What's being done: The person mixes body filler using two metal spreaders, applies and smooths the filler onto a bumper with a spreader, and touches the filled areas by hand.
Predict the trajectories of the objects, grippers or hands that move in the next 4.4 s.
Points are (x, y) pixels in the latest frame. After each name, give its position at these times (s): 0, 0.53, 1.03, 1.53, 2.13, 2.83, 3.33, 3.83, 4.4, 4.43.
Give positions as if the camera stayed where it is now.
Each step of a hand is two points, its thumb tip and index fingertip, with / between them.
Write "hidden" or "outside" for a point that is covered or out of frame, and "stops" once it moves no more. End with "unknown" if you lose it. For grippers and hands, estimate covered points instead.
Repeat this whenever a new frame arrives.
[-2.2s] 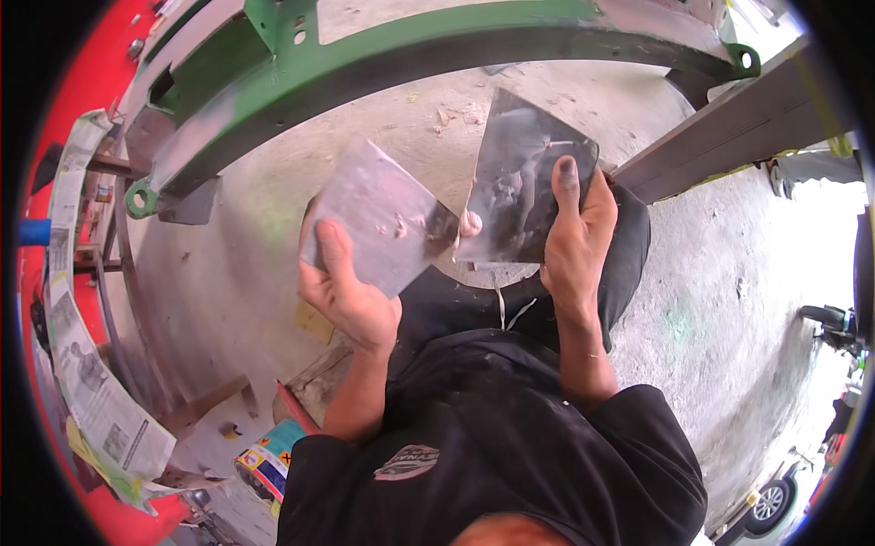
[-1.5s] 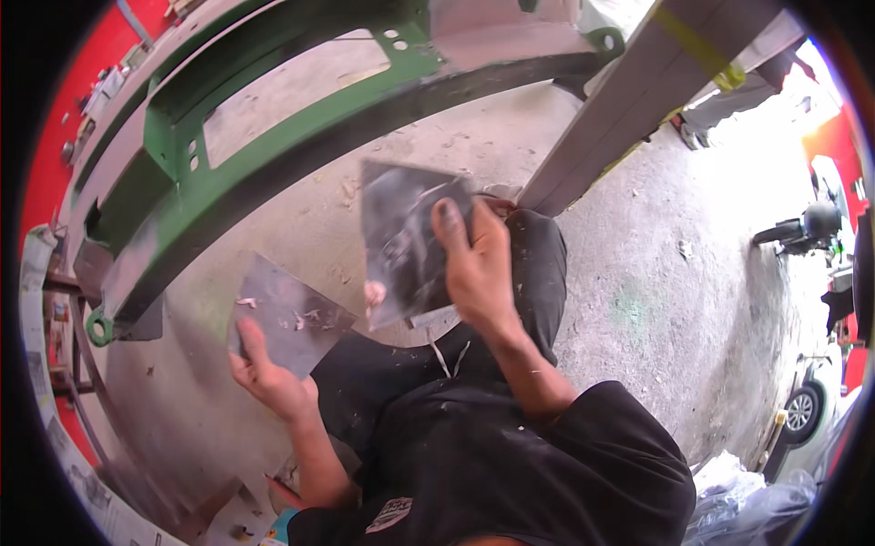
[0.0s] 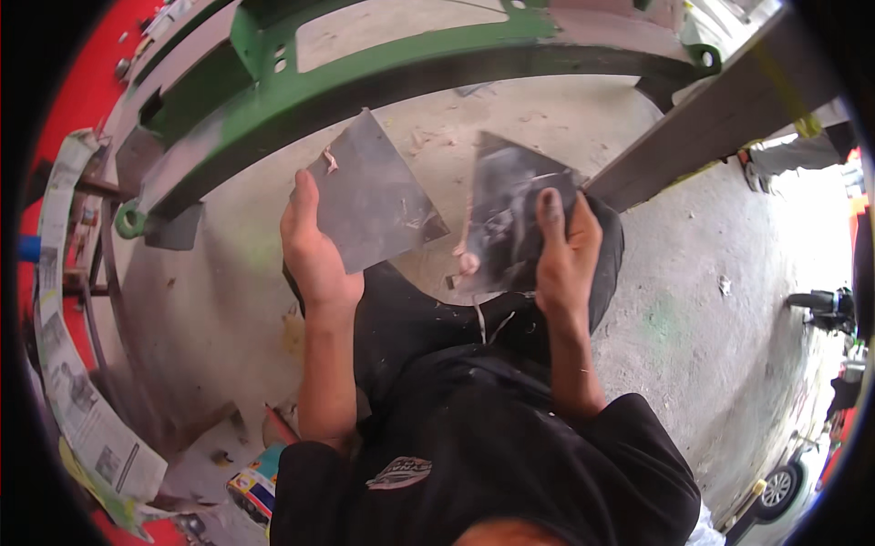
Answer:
light gray metal spreader: (372, 195) (401, 241) (465, 343) (374, 213) (359, 216) (390, 270) (412, 270) (383, 247) (440, 296) (431, 292)
dark metal spreader: (515, 218) (482, 205) (529, 189) (521, 212) (500, 208) (496, 199) (487, 213) (498, 212) (513, 196) (518, 193)
left hand: (295, 178)/(334, 162) (369, 241)/(381, 228) (452, 312)/(443, 304) (347, 203)/(354, 182) (320, 229)/(324, 207) (378, 292)/(379, 271) (408, 284)/(409, 280) (355, 247)/(364, 241) (428, 298)/(426, 289) (415, 291)/(413, 281)
right hand: (539, 195)/(522, 197) (518, 181)/(508, 179) (565, 169)/(548, 173) (561, 189)/(541, 183) (543, 193)/(520, 190) (537, 182)/(511, 183) (521, 191)/(504, 196) (536, 194)/(518, 201) (555, 180)/(537, 185) (560, 178)/(541, 183)

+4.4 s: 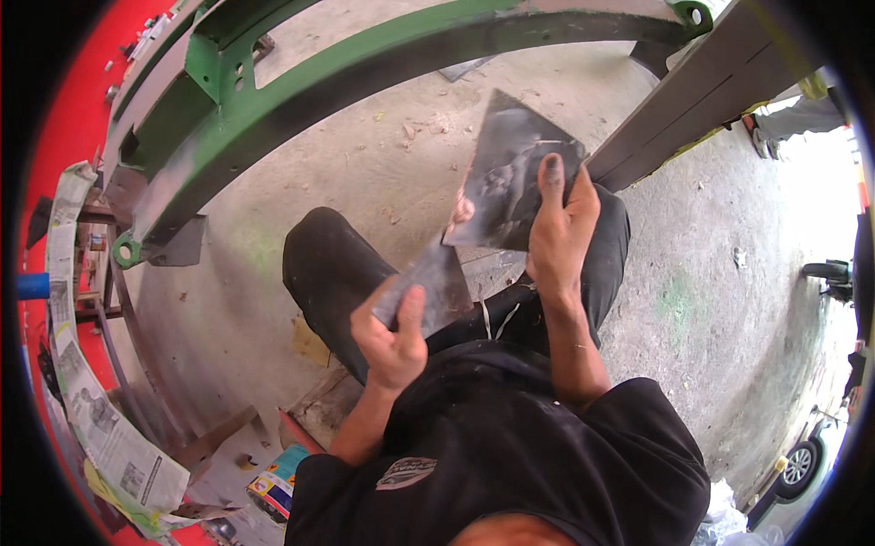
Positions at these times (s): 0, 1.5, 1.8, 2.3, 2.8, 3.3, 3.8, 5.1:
light gray metal spreader: (427, 287) (390, 238) (401, 245) (386, 253) (361, 234) (374, 234) (393, 228) (394, 287)
dark metal spreader: (513, 177) (495, 201) (492, 204) (478, 212) (480, 199) (509, 181) (486, 230) (464, 212)
left hand: (408, 287)/(408, 276) (372, 255)/(372, 242) (401, 260)/(407, 261) (377, 266)/(376, 255) (338, 251)/(336, 235) (335, 220)/(336, 207) (382, 169)/(386, 183) (389, 330)/(362, 292)
right hand: (556, 159)/(537, 165) (532, 183)/(521, 187) (530, 181)/(515, 186) (514, 188)/(506, 191) (520, 174)/(510, 174) (550, 152)/(535, 158) (505, 201)/(508, 193) (498, 184)/(467, 188)

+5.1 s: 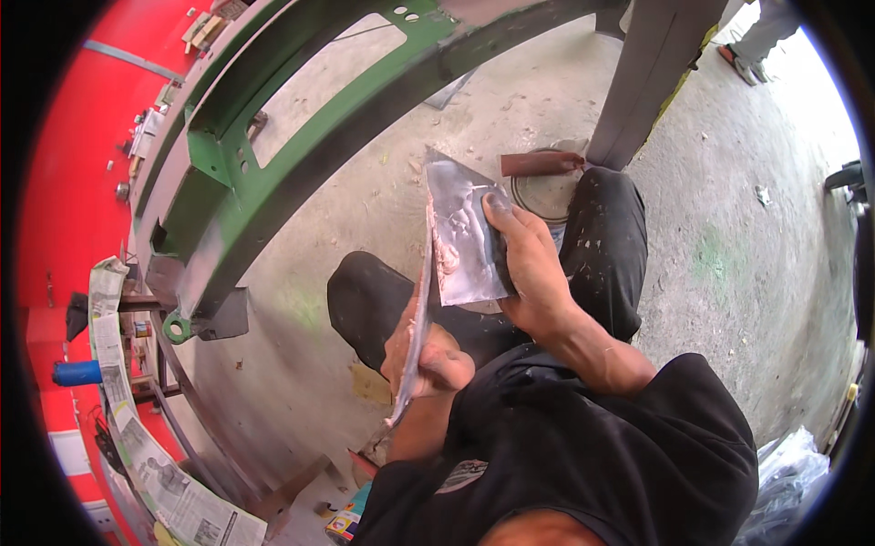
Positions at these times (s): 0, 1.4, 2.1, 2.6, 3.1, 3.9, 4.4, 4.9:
light gray metal spreader: (417, 314) (417, 345) (421, 340) (419, 335) (417, 331) (429, 288) (432, 323) (433, 291)
dark metal spreader: (468, 232) (446, 217) (445, 234) (419, 324) (434, 283) (485, 219) (453, 241) (479, 251)
left hand: (422, 353)/(389, 324) (427, 303)/(453, 328) (429, 293)/(451, 321) (447, 295)/(467, 273) (460, 285)/(470, 297) (446, 271)/(452, 292) (439, 280)/(455, 299) (443, 270)/(467, 281)
right hand: (491, 198)/(465, 210) (467, 179)/(467, 186) (461, 214)/(463, 203) (436, 314)/(437, 289) (446, 262)/(447, 250) (504, 195)/(508, 198) (468, 217)/(470, 207) (492, 242)/(500, 230)

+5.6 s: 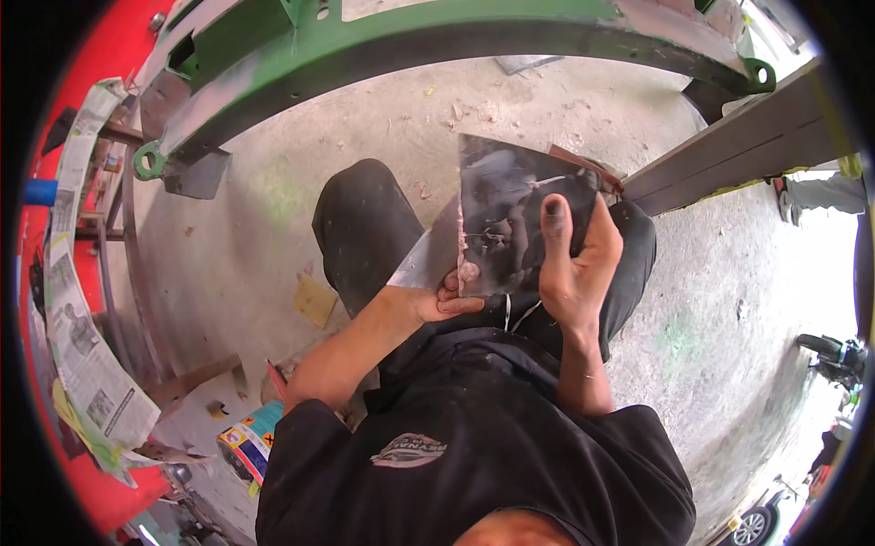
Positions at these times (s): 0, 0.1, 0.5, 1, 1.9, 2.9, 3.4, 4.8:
light gray metal spreader: (431, 253) (420, 275) (427, 273) (410, 211) (481, 241) (412, 183) (469, 225) hidden
dark metal spreader: (520, 216) (488, 225) (478, 233) (554, 207) (530, 204) (542, 180) (538, 185) (554, 160)
left hand: (457, 222)/(488, 231) (461, 223)/(492, 237) (473, 233)/(484, 216) (397, 186)/(391, 179) (476, 227)/(487, 212) (422, 172)/(435, 151) (462, 216)/(480, 203) (502, 269)/(525, 235)
right hand: (545, 201)/(546, 197) (515, 211)/(522, 197) (501, 215)/(503, 216) (588, 176)/(577, 176) (561, 168)/(550, 182) (572, 152)/(564, 158) (567, 160)/(557, 169) (591, 162)/(588, 157)

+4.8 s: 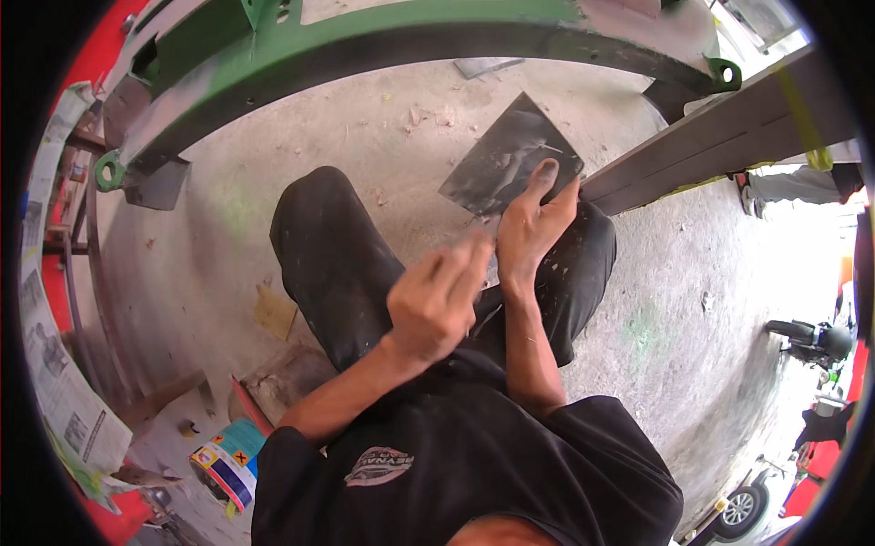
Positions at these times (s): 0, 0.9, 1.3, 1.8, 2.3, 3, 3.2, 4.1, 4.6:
light gray metal spreader: hidden (455, 229) (438, 194) (440, 164) (485, 187) hidden hidden (382, 216) (426, 300)
dark metal spreader: (511, 161) (494, 166) (480, 190) (483, 215) (506, 197) (502, 197) (501, 183) (442, 240) (470, 194)
left hand: (459, 274)/(482, 238) (468, 264)/(481, 236) (457, 233)/(475, 201) (439, 189)/(462, 154) (479, 216)/(499, 178) (479, 219)/(502, 182) (492, 224)/(513, 194) (385, 144)/(409, 188) (406, 208)/(429, 206)
right hand: (549, 162)/(546, 157) (529, 168)/(519, 166) (512, 181)/(496, 188) (510, 201)/(504, 207) (521, 200)/(516, 199) (521, 198)/(518, 200) (521, 197)/(516, 195) (479, 197)/(456, 207) (512, 163)/(496, 175)

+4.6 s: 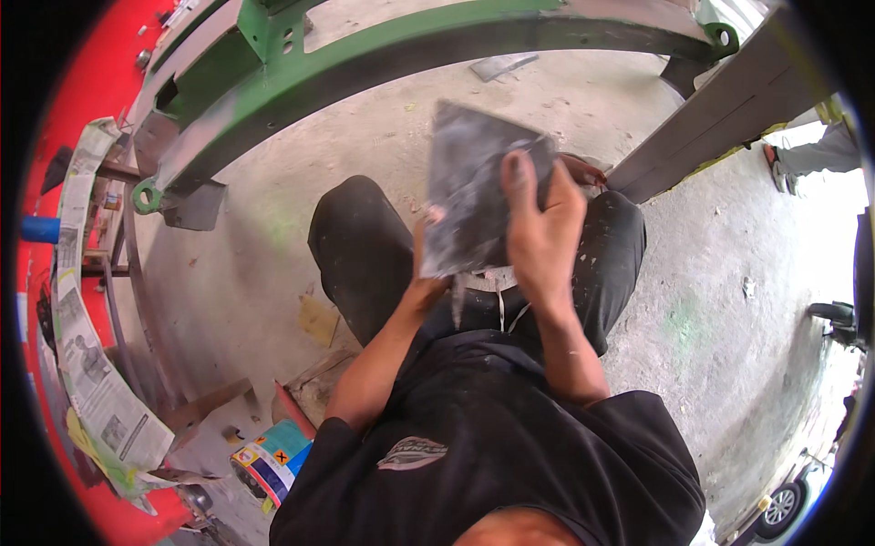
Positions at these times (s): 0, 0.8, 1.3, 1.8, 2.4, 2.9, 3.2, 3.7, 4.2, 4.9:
light gray metal spreader: (457, 298) (361, 207) (346, 208) (337, 210) (374, 283) (394, 386) (340, 402) outside outside outside
dark metal spreader: (483, 188) (497, 203) (578, 174) (599, 200) (549, 183) (560, 197) (570, 185) (586, 179) (581, 147) (593, 169)
left hand: (431, 209)/(454, 206) (322, 154)/(341, 176) (412, 208)/(423, 192) (330, 248)/(342, 207) (372, 307)/(370, 269) (385, 381)/(379, 365) (322, 398)/(295, 378) outside outside outside
right hand: (517, 154)/(507, 168) (517, 175)/(520, 184) (597, 158)/(591, 171) (615, 208)/(613, 203) (562, 182)/(561, 173) (576, 186)/(565, 189) (588, 173)/(577, 176) (604, 169)/(595, 174) (589, 130)/(587, 133) (609, 151)/(602, 163)

